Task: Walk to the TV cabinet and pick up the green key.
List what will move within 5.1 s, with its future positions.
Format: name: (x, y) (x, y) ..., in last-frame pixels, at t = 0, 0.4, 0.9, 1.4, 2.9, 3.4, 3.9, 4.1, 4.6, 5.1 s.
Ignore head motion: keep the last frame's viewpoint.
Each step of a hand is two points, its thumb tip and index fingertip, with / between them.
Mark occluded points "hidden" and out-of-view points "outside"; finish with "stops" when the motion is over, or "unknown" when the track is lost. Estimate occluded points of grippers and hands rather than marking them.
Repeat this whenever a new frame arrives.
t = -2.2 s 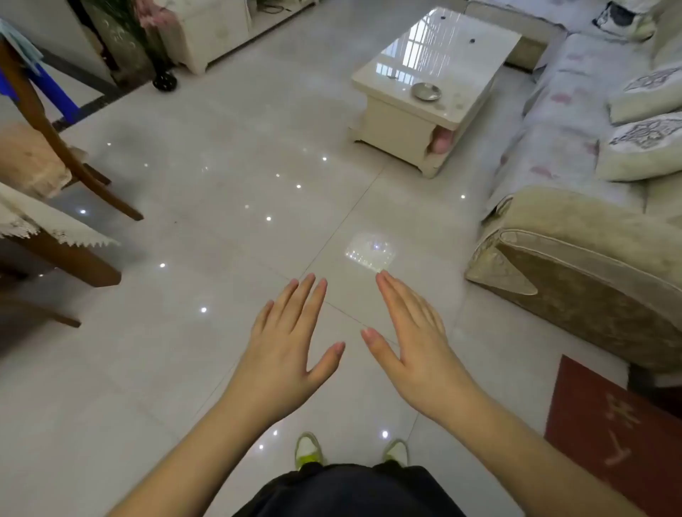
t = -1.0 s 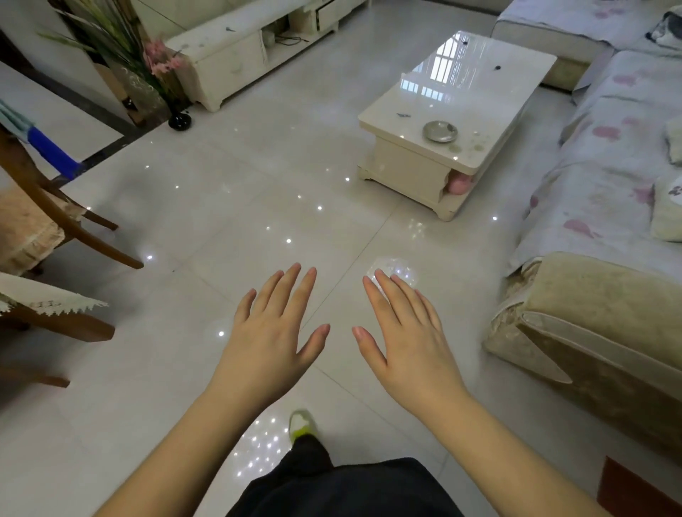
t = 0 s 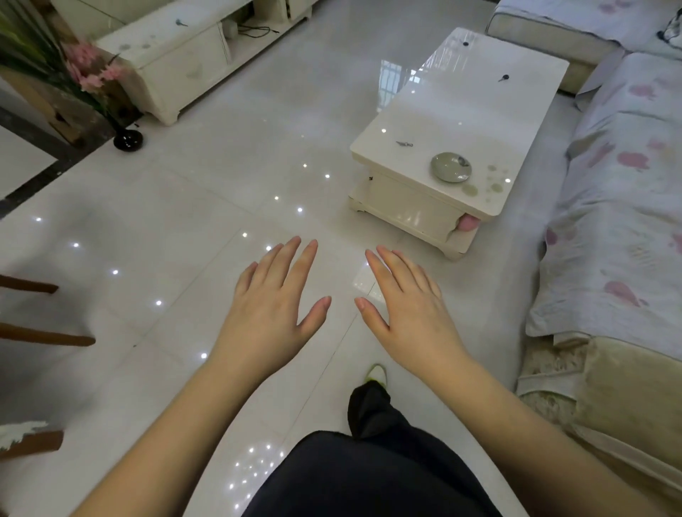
left hand: (325, 298)/(309, 247) (363, 156)/(347, 123) (286, 75)/(273, 53) outside outside outside outside outside (176, 13)/(174, 19) (185, 29)/(179, 31)
right hand: (361, 297)/(372, 254) (387, 164)/(393, 135) (313, 81)/(318, 58) (267, 9)/outside outside outside outside outside outside outside

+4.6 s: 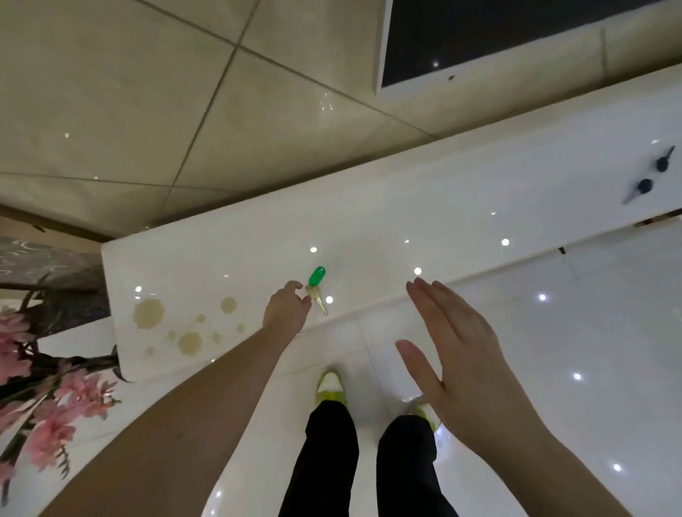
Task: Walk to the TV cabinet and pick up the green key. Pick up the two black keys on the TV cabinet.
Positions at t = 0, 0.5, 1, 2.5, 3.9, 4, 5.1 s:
key with green tag: (317, 287) (318, 289) (343, 294) outside outside outside outside
pair of black keys on a ring: (652, 176) (652, 176) (652, 176) (652, 176) (662, 168) (657, 169) outside
left hand: (309, 297)/(302, 288) (321, 297)/(308, 289) (342, 291)/(343, 289) outside outside outside outside
right hand: (402, 338)/(407, 284) (422, 321)/(429, 279) (435, 330)/(446, 283) outside (653, 178)/(648, 179) (643, 177)/(647, 181) outside

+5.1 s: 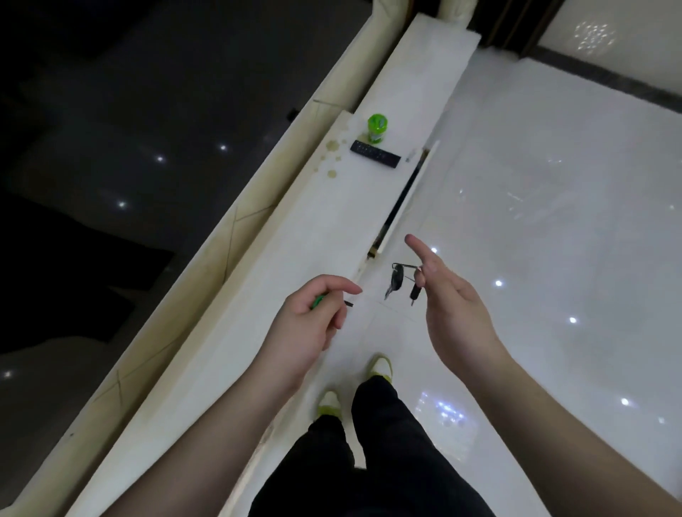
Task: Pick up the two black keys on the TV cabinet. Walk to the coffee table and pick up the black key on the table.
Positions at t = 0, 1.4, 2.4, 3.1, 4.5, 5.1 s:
key with green tag: (318, 302) outside outside outside hidden outside
pair of black keys on a ring: (404, 279) hidden hidden outside outside outside
left hand: (334, 297)/(359, 294) outside outside outside outside outside
right hand: (420, 267)/(404, 289) outside unknown

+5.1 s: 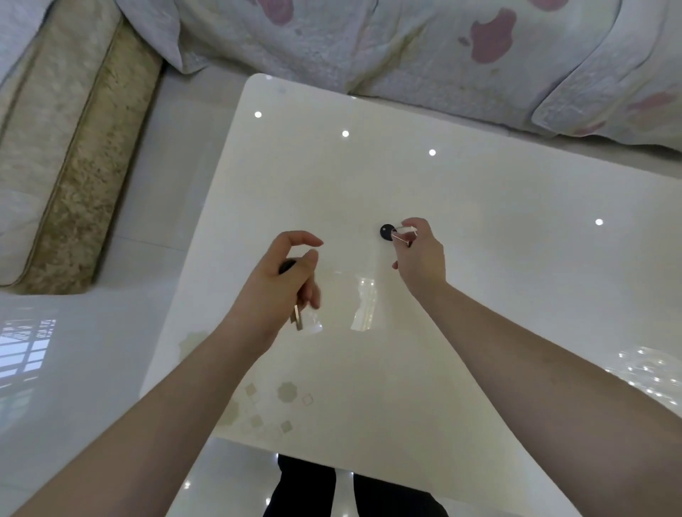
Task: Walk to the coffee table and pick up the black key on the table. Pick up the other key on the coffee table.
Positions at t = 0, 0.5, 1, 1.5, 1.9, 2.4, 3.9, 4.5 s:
key with green tag: (297, 314) (283, 346) (341, 395) hidden hidden hidden hidden outside
pair of black keys on a ring: (405, 240) (387, 240) (445, 305) outside hidden hidden hidden outside
single black-headed key: (289, 269) (276, 300) (337, 331) hidden hidden hidden hidden outside
single black-headed key: (389, 232) (388, 240) (445, 290) outside hidden hidden hidden outside
left hand: (308, 254)/(321, 246) (300, 284)/(306, 273) (367, 314)/(378, 294) unknown
right hand: (400, 235)/(401, 227) (384, 243)/(397, 241) (432, 283)/(416, 285) unknown

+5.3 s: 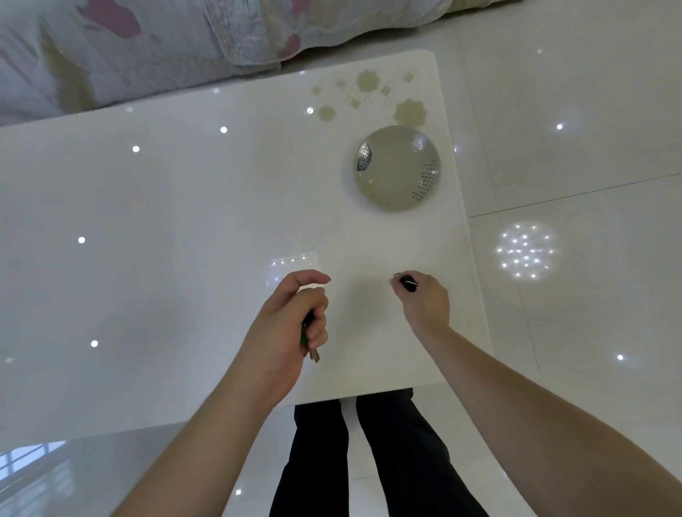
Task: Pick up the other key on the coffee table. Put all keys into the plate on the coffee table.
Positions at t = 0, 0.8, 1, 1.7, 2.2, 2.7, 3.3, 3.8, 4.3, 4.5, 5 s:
key with green tag: (306, 338) hidden hidden hidden hidden hidden outside (490, 156) (410, 158) (400, 178) (394, 193)
pair of black keys on a ring: (409, 284) hidden hidden hidden hidden hidden outside (563, 29) (429, 68) (408, 109) (399, 149)
single black-headed key: (308, 319) hidden hidden hidden hidden hidden outside (512, 154) (436, 148) hidden hidden
single black-headed key: (406, 280) hidden hidden hidden hidden hidden outside (541, 26) (416, 75) (396, 120) (391, 160)
small silver key: hidden hidden hidden hidden hidden hidden hidden hidden outside (414, 74) (405, 130)

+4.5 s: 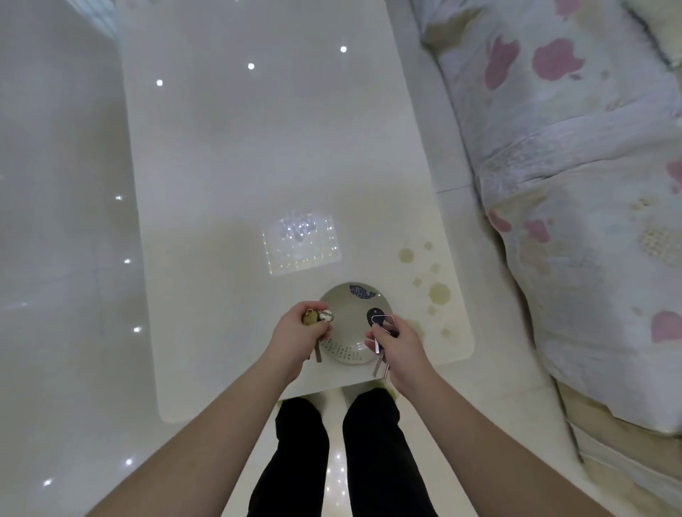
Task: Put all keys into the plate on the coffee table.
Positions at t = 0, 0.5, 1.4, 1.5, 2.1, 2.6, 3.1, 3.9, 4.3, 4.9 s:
pair of black keys on a ring: (385, 328) (370, 326) (359, 322) (356, 322) (385, 325) (359, 320) (394, 326) (373, 315) stops
single black-headed key: hidden hidden (325, 320) (328, 319) (359, 320) (334, 323) (373, 316) (353, 310) (351, 309) (353, 315)
single black-headed key: (375, 318) (359, 318) (349, 315) (346, 314) (378, 315) (349, 313) (356, 312) (366, 311) stops
small silver key: (326, 316) (331, 320) (350, 310) (350, 310) (350, 310) (350, 310) (350, 310) hidden hidden hidden
left hand: (326, 326)/(328, 309) (331, 321)/(332, 314) (328, 324)/(331, 306) (327, 324)/(333, 308) (354, 314)/(358, 300) (326, 320)/(332, 307) (364, 313)/(371, 300) (343, 320)/(352, 308) (350, 314)/(349, 300) (354, 317)/(353, 306)
right hand: (375, 329)/(375, 319) (363, 328)/(362, 319) (350, 321)/(351, 316) (347, 320)/(347, 316) (378, 320)/(379, 319) (351, 318)/(352, 316) (383, 319)/(390, 309) (367, 318)/(381, 293) (376, 316)/(378, 307) (384, 311)/(381, 313)

